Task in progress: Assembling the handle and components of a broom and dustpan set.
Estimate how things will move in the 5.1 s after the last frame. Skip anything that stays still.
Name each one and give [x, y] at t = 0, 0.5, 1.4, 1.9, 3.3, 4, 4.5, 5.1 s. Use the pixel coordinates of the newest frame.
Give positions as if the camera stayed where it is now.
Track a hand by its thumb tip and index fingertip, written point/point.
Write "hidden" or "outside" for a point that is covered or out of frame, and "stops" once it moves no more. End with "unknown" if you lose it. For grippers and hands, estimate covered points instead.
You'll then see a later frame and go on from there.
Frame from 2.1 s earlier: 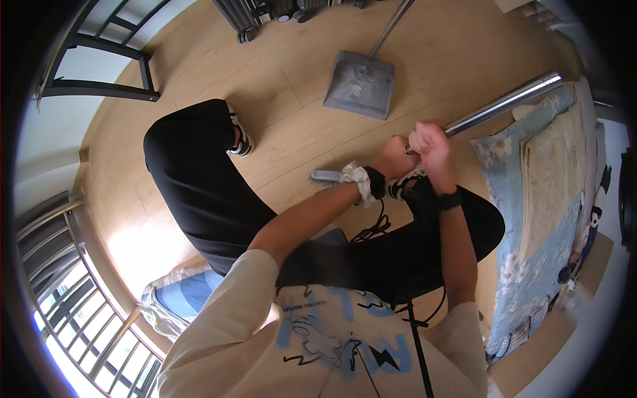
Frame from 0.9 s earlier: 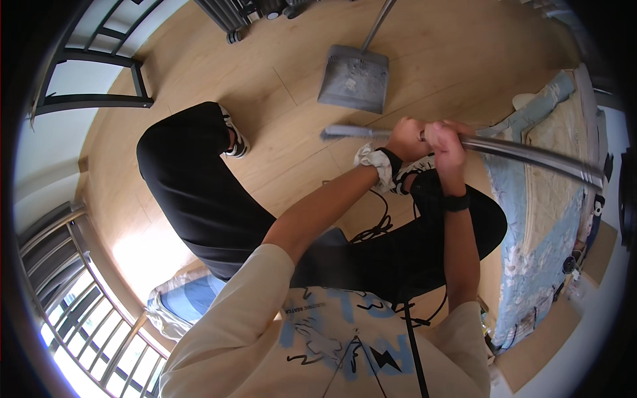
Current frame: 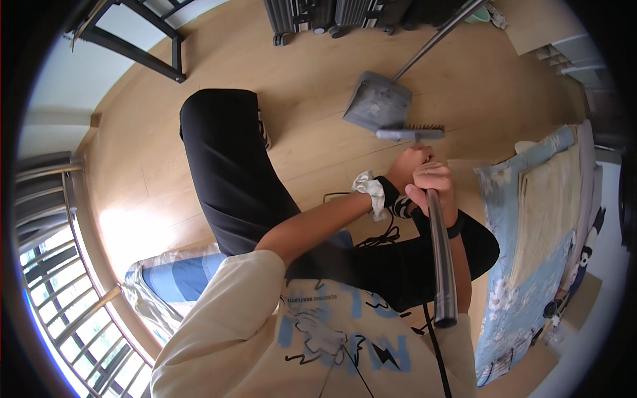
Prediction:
grey broom with metal handle: [434, 201] [450, 190] [443, 161] [468, 144] [454, 144] [443, 146] [448, 143] [437, 158]
left hand: [434, 172]/[433, 161] [436, 176]/[434, 168] [414, 178]/[421, 167] [362, 113]/[365, 112] [344, 98]/[349, 99] [342, 95]/[347, 95] [344, 94]/[348, 95] [349, 103]/[353, 103]
right hand: [408, 189]/[431, 190] [422, 179]/[443, 180] [470, 141]/[472, 161] [486, 135]/[484, 152] [474, 138]/[476, 158] [454, 116]/[456, 132] [478, 114]/[477, 132] [460, 126]/[463, 146]

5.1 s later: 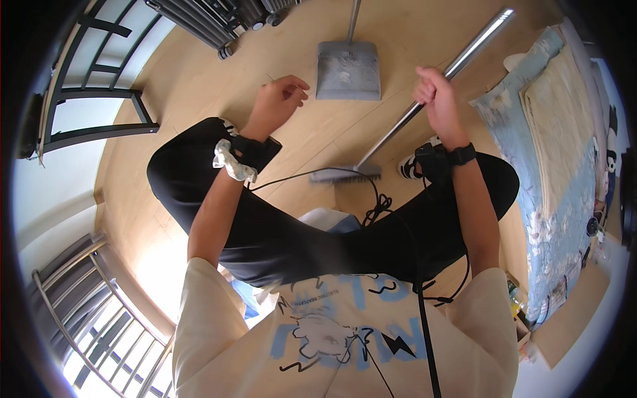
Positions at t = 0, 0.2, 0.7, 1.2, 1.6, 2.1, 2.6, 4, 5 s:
grey broom with metal handle: [412, 112] [390, 122] [414, 89] [390, 123] [419, 131] [427, 130] [437, 135] [450, 119] [474, 129]
left hand: [299, 91]/[304, 89] [308, 95]/[312, 94] [302, 89]/[307, 87] [400, 153]/[397, 128] [410, 138]/[397, 147] [406, 147]/[393, 154] [408, 147]/[396, 151] [439, 124]/[423, 130] [460, 133]/[452, 134]
right hand: [425, 67]/[437, 89] [394, 90]/[415, 104] [436, 59]/[449, 79] [393, 91]/[411, 107] [463, 94]/[480, 123] [498, 80]/[516, 121] [527, 90]/[537, 138] [533, 73]/[535, 115] [578, 110]/[573, 139]

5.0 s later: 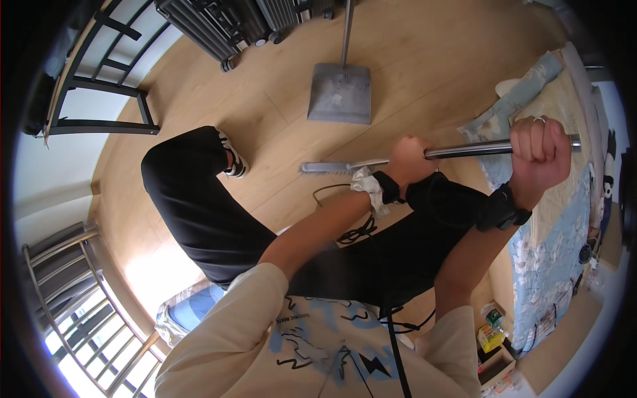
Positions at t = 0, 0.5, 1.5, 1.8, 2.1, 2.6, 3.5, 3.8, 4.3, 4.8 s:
grey broom with metal handle: [446, 152] [454, 140] [379, 167] [301, 118] [283, 156] [259, 154] [264, 129] [269, 127] [271, 121] [270, 128]
left hand: [437, 157]/[429, 159] [446, 137]/[437, 141] [384, 167]/[376, 169] [353, 150]/[342, 153] [271, 139]/[264, 150] [218, 118]/[210, 153] [235, 80]/[228, 107] [237, 98]/[225, 135] [243, 83]/[231, 118] [247, 74]/[232, 107]
right hand: [556, 126]/[552, 158] [561, 138]/[555, 167] [403, 148]/[412, 168] [292, 165]/[290, 156] [343, 112]/[334, 100] [285, 173]/[279, 155] [290, 153]/[286, 145] [285, 137]/[282, 129] [292, 136]/[289, 127] [289, 152]/[288, 146]

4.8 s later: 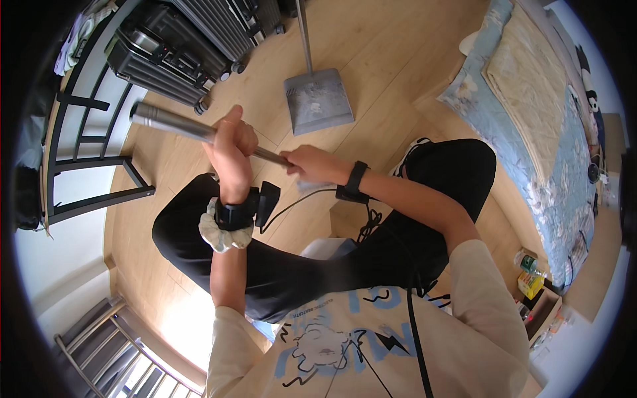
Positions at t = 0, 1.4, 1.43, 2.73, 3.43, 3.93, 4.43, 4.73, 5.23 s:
grey broom with metal handle: [269, 155] [272, 151] [270, 155] [266, 150] [275, 159] [279, 155] [282, 143] [284, 158] [282, 162]
left hand: [232, 111]/[228, 147] [238, 137]/[240, 169] [235, 136]/[237, 169] [230, 115]/[231, 153] [248, 109]/[245, 139] [252, 113]/[248, 146] [254, 111]/[250, 146] [260, 107]/[259, 133] [255, 110]/[252, 139]
right hand: [292, 172]/[288, 166] [289, 154]/[287, 146] [288, 161]/[288, 153] [269, 157]/[286, 159] [277, 171]/[295, 175] [280, 162]/[295, 163] [278, 146]/[292, 149] [283, 170]/[301, 173] [282, 172]/[298, 176]

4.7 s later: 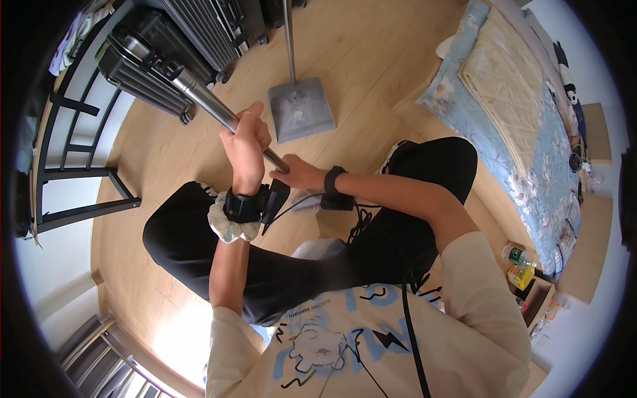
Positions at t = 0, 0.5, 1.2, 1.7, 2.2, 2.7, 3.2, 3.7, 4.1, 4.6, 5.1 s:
grey broom with metal handle: [275, 159] [273, 162] [275, 168] [273, 162] [263, 148] [252, 147] [256, 149] [263, 162] [266, 158] [260, 144] [253, 154]
left hand: [255, 106]/[254, 131] [251, 108]/[248, 135] [262, 111]/[256, 138] [256, 113]/[252, 143] [238, 116]/[234, 144] [232, 114]/[227, 137] [236, 110]/[234, 130] [247, 116]/[241, 136] [255, 120]/[246, 148] [242, 116]/[237, 137] [225, 116]/[226, 132]
right hand: [272, 173]/[290, 176] [271, 175]/[287, 179] [269, 184]/[286, 186] [265, 174]/[283, 175] [259, 157]/[275, 158] [255, 157]/[270, 159] [259, 164]/[272, 164] [265, 175]/[280, 177] [262, 167]/[277, 168] [257, 153]/[270, 155] [260, 164]/[273, 167]

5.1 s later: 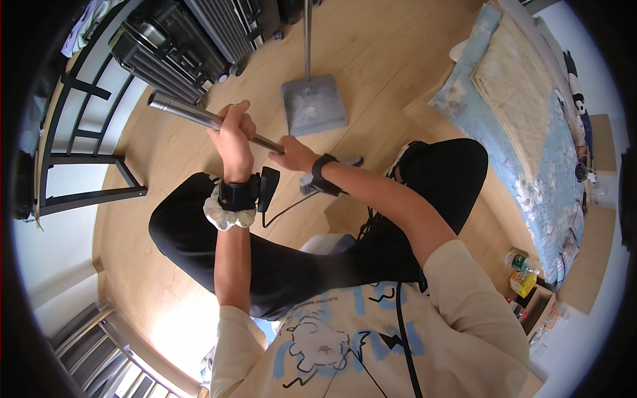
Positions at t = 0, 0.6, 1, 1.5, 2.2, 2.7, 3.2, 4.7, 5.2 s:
grey broom with metal handle: [267, 143] [266, 146] [263, 152] [270, 143] [280, 150] [238, 121] [256, 120] [286, 147] [282, 152]
left hand: [243, 102]/[243, 118] [239, 104]/[236, 122] [244, 109]/[240, 131] [257, 110]/[249, 136] [263, 116]/[254, 143] [268, 120]/[270, 138] [298, 114]/[300, 127] [279, 107]/[273, 129] [272, 109]/[267, 128]
right hand: [272, 155]/[285, 158] [274, 157]/[286, 159] [265, 163]/[280, 165] [268, 153]/[282, 154] [275, 159]/[289, 161] [274, 156]/[278, 152] [292, 149]/[294, 146] [282, 156]/[300, 160] [282, 163]/[294, 167]

